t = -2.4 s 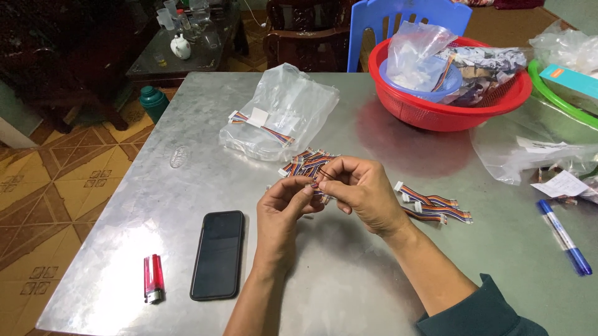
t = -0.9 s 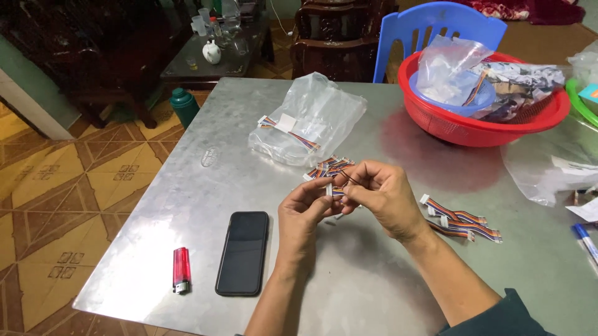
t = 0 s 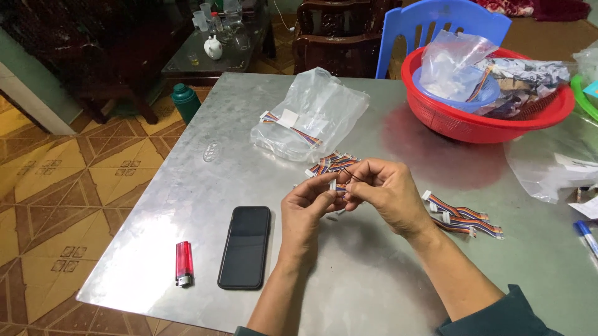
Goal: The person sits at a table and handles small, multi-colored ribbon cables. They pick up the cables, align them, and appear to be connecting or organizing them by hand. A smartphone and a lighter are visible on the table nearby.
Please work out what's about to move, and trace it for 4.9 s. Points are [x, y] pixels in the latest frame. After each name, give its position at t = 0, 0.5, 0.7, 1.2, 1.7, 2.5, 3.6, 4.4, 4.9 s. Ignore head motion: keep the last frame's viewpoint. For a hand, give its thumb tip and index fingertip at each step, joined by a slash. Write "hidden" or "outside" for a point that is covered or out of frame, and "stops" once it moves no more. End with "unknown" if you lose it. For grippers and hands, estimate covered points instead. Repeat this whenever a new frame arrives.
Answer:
multi-colored ribbon cable: [343, 185] [341, 186] [352, 193] [352, 193] [339, 192] [344, 191] stops
right hand: [346, 188]/[350, 191] [341, 191]/[345, 191] [348, 173]/[352, 180] [350, 173]/[351, 175] [337, 191]/[338, 186] [339, 188]/[342, 184] [346, 188]/[350, 189] stops

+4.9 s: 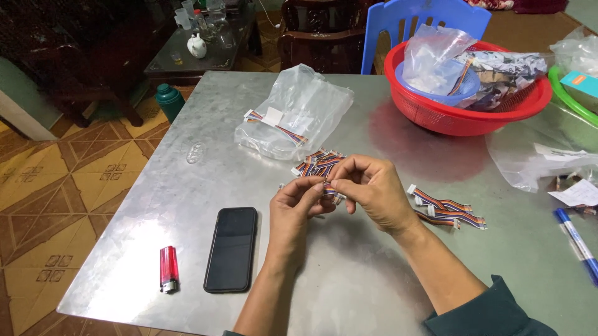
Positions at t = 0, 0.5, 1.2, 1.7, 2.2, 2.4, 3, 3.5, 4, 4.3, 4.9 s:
multi-colored ribbon cable: [331, 190] [331, 190] [330, 190] [329, 190] [401, 187] [428, 198] hidden hidden hidden hidden hidden
left hand: [322, 185]/[323, 180] [320, 190]/[324, 178] [321, 190]/[324, 178] [321, 190]/[324, 176] [313, 188]/[310, 173] [306, 186]/[303, 172] [294, 185]/[290, 171] [305, 191]/[307, 175] [318, 192]/[312, 171] [336, 193]/[338, 191] [339, 197]/[340, 197]
right hand: [329, 186]/[333, 184] [333, 186]/[338, 187] [329, 187]/[333, 184] [330, 192]/[330, 191] [398, 197]/[395, 193] [422, 206]/[421, 203] [376, 184]/[370, 175] [342, 187]/[340, 184] [346, 182]/[343, 176] [330, 177]/[334, 176] [329, 184]/[336, 184]

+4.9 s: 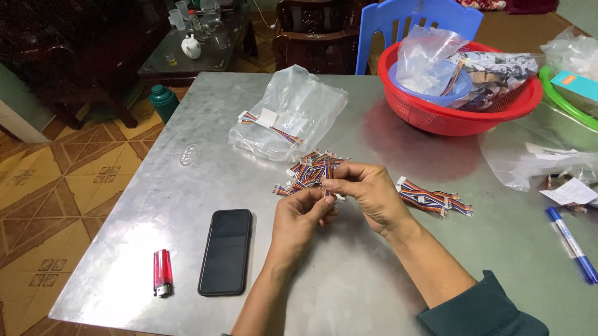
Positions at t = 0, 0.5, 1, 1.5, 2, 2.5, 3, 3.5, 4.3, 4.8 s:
multi-colored ribbon cable: [328, 178] [337, 186] [316, 173] [323, 171] [320, 172] [323, 171] [328, 174] [350, 168] [340, 169] [333, 177]
left hand: [334, 198]/[334, 197] [343, 205]/[344, 207] [326, 193]/[323, 192] [320, 190]/[323, 187] [316, 188]/[319, 186] [320, 188]/[324, 187] [321, 190]/[325, 190] [339, 208]/[343, 203] [316, 187]/[309, 168] [314, 183]/[314, 179]
right hand: [323, 185]/[330, 185] [329, 174]/[332, 171] [318, 183]/[320, 177] [320, 180]/[324, 180] [324, 177]/[326, 175] [320, 183]/[324, 180] [321, 178]/[324, 171] [337, 161]/[336, 161] [327, 180]/[331, 177] [317, 189]/[321, 182]

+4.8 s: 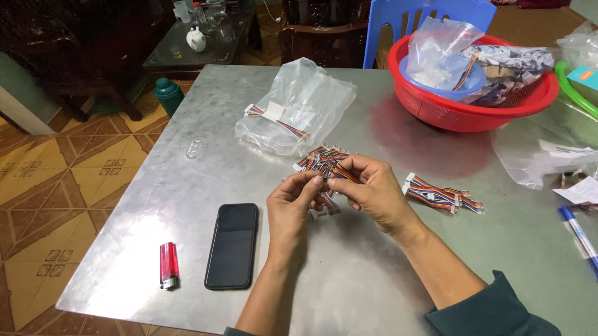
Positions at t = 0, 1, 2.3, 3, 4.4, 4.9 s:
right hand: [325, 184]/[329, 177] [330, 178]/[333, 173] [330, 184]/[333, 180] [326, 187]/[328, 182] [336, 182]/[342, 180] [334, 184]/[343, 184]

